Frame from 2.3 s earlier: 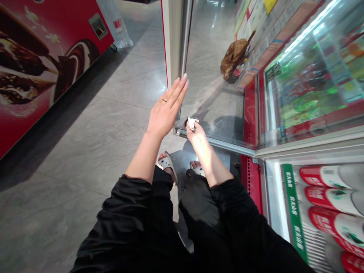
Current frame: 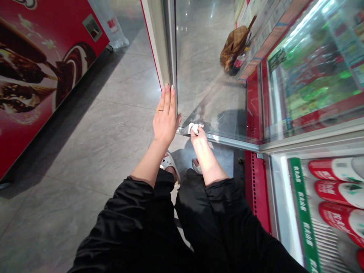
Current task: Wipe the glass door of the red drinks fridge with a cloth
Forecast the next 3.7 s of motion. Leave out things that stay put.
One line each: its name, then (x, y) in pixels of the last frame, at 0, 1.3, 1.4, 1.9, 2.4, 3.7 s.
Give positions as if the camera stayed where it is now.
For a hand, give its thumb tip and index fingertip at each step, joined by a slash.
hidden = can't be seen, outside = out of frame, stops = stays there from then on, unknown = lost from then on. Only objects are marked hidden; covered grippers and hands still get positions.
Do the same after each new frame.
white cloth: (194, 128) (200, 128) (201, 128) (204, 128) (206, 133) (211, 132)
red-framed glass fridge door: (239, 68) (245, 67) (246, 65) (254, 61) (252, 63) (246, 63)
left hand: (181, 112)/(173, 86) (196, 110)/(172, 82) (196, 110)/(172, 83) (201, 112)/(205, 87) (193, 110)/(205, 87) (194, 109)/(204, 87)
right hand: (201, 120)/(198, 122) (209, 121)/(207, 122) (208, 120)/(207, 122) (211, 121)/(208, 122) (216, 124)/(213, 126) (225, 124)/(222, 125)

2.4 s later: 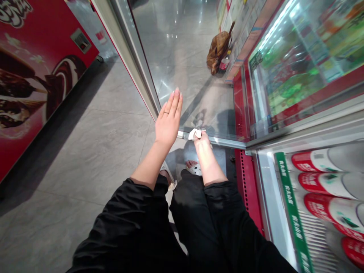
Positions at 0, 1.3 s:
right hand: (204, 125)/(202, 127) (211, 125)/(209, 126)

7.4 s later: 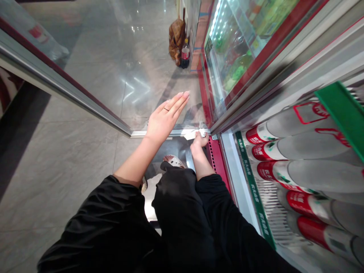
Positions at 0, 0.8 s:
right hand: (198, 131)/(204, 128) (207, 124)/(208, 126)

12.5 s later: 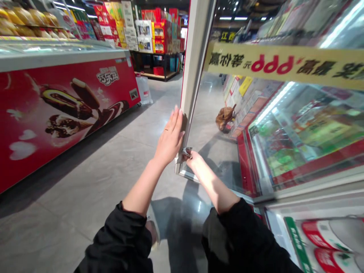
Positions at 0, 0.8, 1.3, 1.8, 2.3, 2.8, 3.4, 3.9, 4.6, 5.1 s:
white cloth: (187, 155) (197, 84) (225, 78) (229, 80) (234, 50) outside hidden hidden hidden hidden
red-framed glass fridge door: (256, 95) (341, 30) outside outside outside hidden hidden hidden hidden hidden
left hand: (181, 133)/(182, 111) (180, 122)/(185, 99) (182, 133)/(179, 102) (184, 131)/(180, 101) (183, 97)/(186, 53) (181, 9)/outside unknown
right hand: (186, 140)/(186, 138) (198, 90)/(195, 80) (220, 95)/(204, 79) (217, 95)/(206, 74) (217, 71)/(208, 45) (222, 12)/outside unknown

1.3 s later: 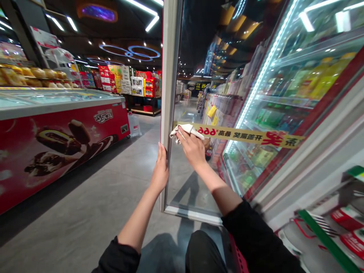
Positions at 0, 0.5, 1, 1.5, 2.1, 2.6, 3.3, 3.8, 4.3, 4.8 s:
white cloth: (187, 132) (188, 133) (187, 122) (188, 99) outside outside hidden hidden hidden hidden
red-framed glass fridge door: (236, 110) (237, 111) (244, 108) (234, 96) outside hidden hidden hidden hidden hidden
left hand: (165, 165)/(162, 144) (166, 163)/(162, 143) (164, 142)/(164, 123) (161, 110)/(160, 82) (171, 4)/outside outside unknown
right hand: (185, 141)/(176, 132) (183, 141)/(176, 130) (181, 131)/(175, 119) (178, 112)/(173, 98) outside outside unknown

